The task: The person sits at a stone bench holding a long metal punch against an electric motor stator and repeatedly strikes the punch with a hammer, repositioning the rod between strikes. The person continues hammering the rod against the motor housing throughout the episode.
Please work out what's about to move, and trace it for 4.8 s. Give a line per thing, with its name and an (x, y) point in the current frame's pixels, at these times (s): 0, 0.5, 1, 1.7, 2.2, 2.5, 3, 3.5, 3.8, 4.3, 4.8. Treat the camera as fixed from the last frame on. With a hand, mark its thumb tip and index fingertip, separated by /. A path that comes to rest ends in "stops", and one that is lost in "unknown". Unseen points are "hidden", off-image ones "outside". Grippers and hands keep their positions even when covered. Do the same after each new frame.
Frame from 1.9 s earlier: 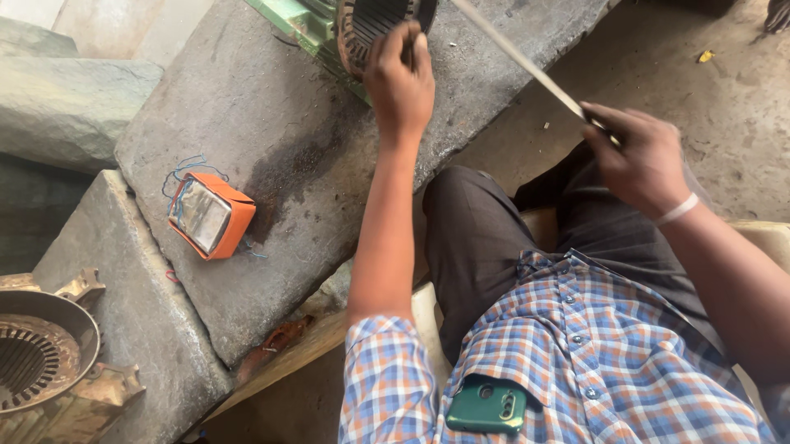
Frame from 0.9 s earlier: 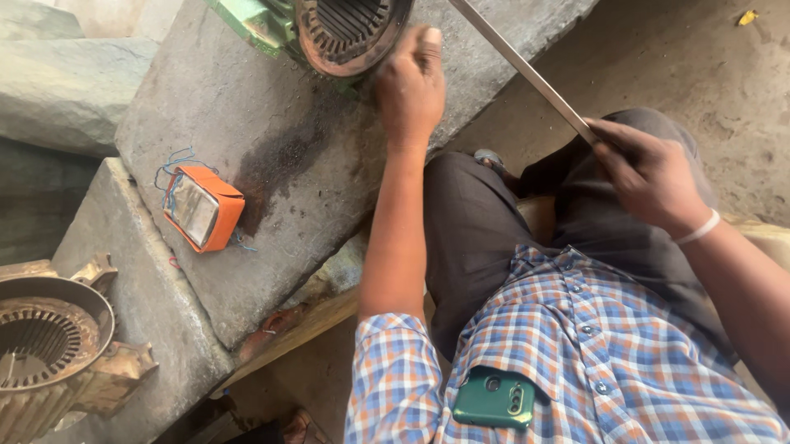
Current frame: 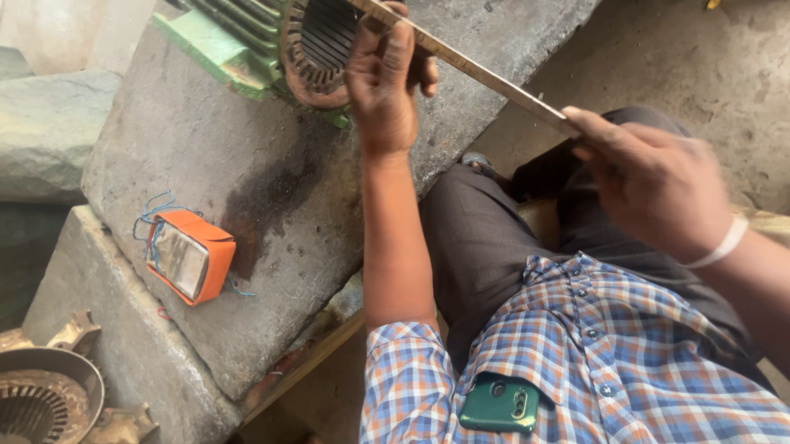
long flat metal punch: (475, 70) (492, 63) (499, 73) (556, 80) (546, 51) (523, 92) (539, 108) (532, 111) (525, 105) (520, 87) (522, 90)
steel-handled hammer: hidden hidden hidden hidden hidden outside outside (789, 265) (699, 203) (763, 212) (712, 183)
left hand: (411, 36)/(422, 28) (433, 37)/(436, 9) (455, 68)/(436, 35) (725, 172)/(761, 177) (749, 117)/(739, 119) (722, 170)/(675, 164) (698, 128)/(628, 164) (659, 102)/(608, 145) (646, 90)/(601, 137) (640, 73)/(597, 122) (631, 72)/(593, 112)
right hand: (580, 150)/(568, 113) (582, 136)/(560, 103) (574, 144)/(548, 95) (606, 34)/(592, 10) outside outside (739, 210)/(747, 198) (730, 250)/(751, 235) (686, 200)/(711, 190) (706, 180)/(735, 182) (684, 185)/(716, 181)

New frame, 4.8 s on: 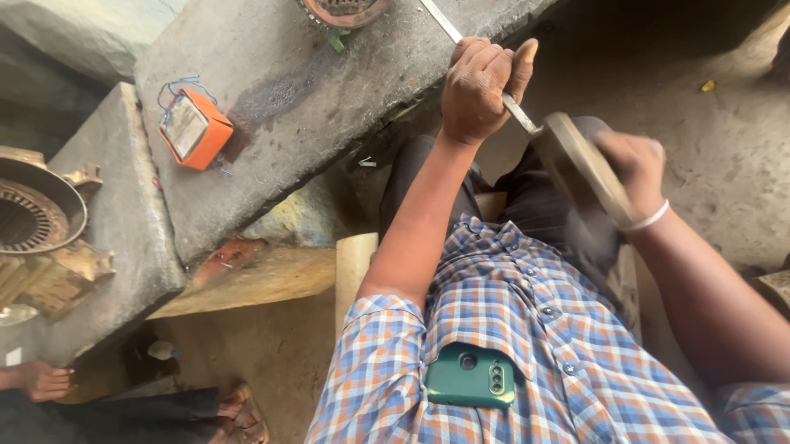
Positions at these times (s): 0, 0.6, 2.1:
long flat metal punch: (459, 39) (458, 32) (390, 99)
steel-handled hammer: (599, 166) (598, 175) (650, 147)
left hand: (533, 41)/(511, 75) (528, 27)/(507, 63) (436, 153)/(419, 167)
right hand: (578, 164)/(603, 166) (567, 142)/(579, 146) (627, 141)/(660, 154)

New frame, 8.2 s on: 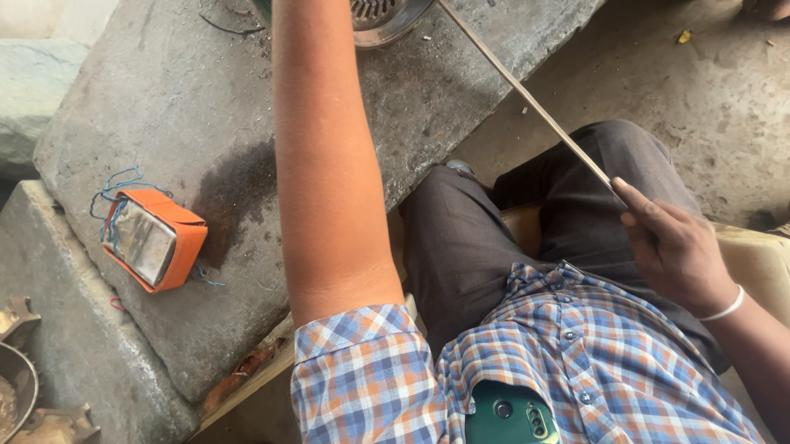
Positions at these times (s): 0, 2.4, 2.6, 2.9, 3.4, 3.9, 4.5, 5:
long flat metal punch: (537, 107) (523, 87) (526, 94) (541, 90) (534, 87) (528, 103) (522, 102) (513, 98)
steel-handled hammer: hidden hidden outside outside outside outside (699, 294) (703, 318)
green motor stator: (368, 12) hidden outside stops
right hand: (628, 223)/(620, 183) (618, 184)/(589, 151) (616, 182)/(582, 152) (640, 129)/(616, 98) outside (684, 174)/(707, 167) (649, 244)/(695, 246) (645, 234)/(686, 249)

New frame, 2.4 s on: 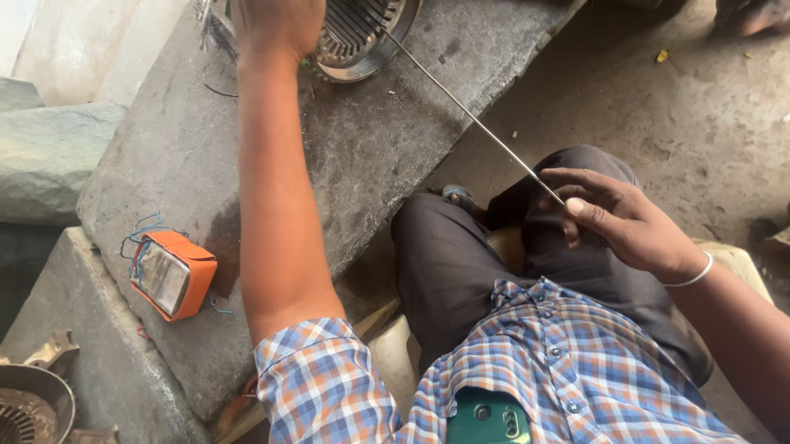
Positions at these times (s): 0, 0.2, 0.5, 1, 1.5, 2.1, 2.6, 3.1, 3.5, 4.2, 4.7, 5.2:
long flat metal punch: (481, 126) (487, 131) (496, 128) (486, 127) (479, 142) (471, 142) (461, 141) (447, 135) (439, 134) (435, 137) (429, 131) (420, 126)
steel-handled hammer: hidden outside outside outside (710, 166) (644, 306) (650, 328) (609, 295) (615, 325) (611, 331) (569, 322) (568, 322)
right hand: (571, 206)/(548, 178) (573, 204)/(545, 178) (588, 156)/(565, 130) (597, 15)/outside (638, 193)/(662, 185) (612, 260)/(654, 260) (607, 250)/(647, 263) (594, 246)/(621, 255) (584, 255)/(618, 269) (575, 266)/(610, 277) (559, 267)/(576, 268) (553, 269)/(570, 268)

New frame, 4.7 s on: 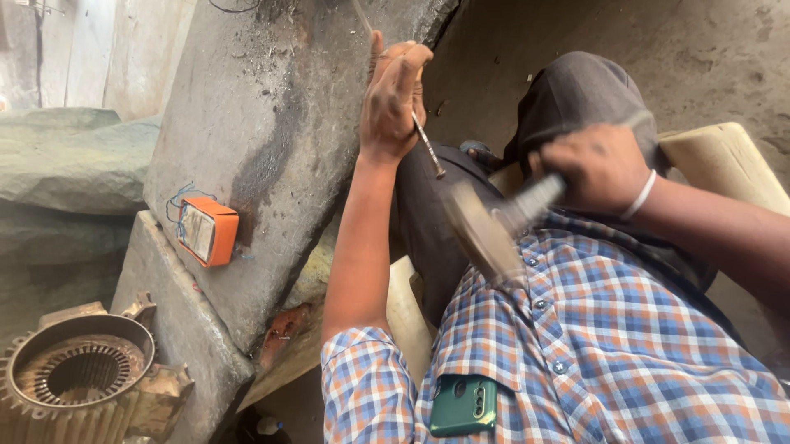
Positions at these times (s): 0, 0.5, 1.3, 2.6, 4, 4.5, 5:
long flat metal punch: (380, 52) (375, 51) (407, 93) (397, 87) (385, 47) (381, 37) (378, 26)
steel-handled hammer: (525, 207) (516, 203) (571, 189) (552, 204) (540, 218) (510, 195) (512, 190)
left hand: (416, 65)/(425, 51) (411, 64)/(419, 50) (444, 124)/(472, 105) (427, 112)/(457, 95) (425, 59)/(428, 39) (418, 53)/(422, 36) (415, 40)/(418, 24)
right hand: (535, 171)/(553, 170) (526, 172)/(544, 168) (566, 135)/(601, 147) (549, 156)/(587, 157) (535, 195)/(546, 176) (526, 171)/(546, 172) (527, 168)/(533, 162)

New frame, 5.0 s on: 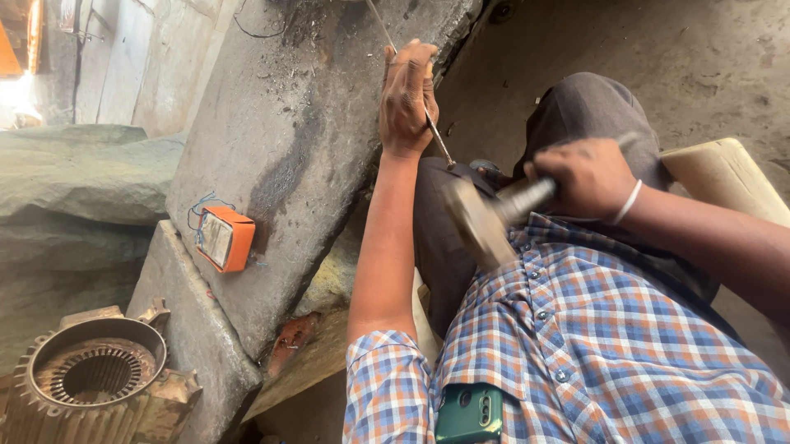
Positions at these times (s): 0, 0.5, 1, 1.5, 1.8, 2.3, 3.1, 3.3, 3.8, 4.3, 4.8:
long flat metal punch: (394, 49) (426, 107) (417, 106) (407, 90) (408, 79) (410, 71) (406, 59) (405, 55) (403, 48) (400, 42) (401, 37)
steel-handled hammer: (518, 203) (558, 194) (558, 186) (557, 183) (552, 204) (555, 234) (534, 201) (532, 187) (530, 209) (517, 184) (514, 175)
left hand: (427, 63)/(430, 48) (456, 121)/(467, 100) (444, 133)/(465, 109) (441, 115)/(451, 93) (439, 99)/(449, 81) (441, 87)/(450, 70) (440, 70)/(443, 56) (437, 67)/(441, 51) (433, 57)/(437, 44) (431, 52)/(433, 40) (431, 49)/(435, 35)
right hand: (533, 183)/(539, 177) (561, 153)/(587, 159) (562, 151)/(586, 156) (562, 150)/(586, 154) (555, 168)/(585, 170) (547, 182)/(570, 184) (546, 171)/(562, 171) (550, 170)/(560, 167) (542, 171)/(549, 165) (547, 174)/(540, 161) (541, 170)/(542, 160)

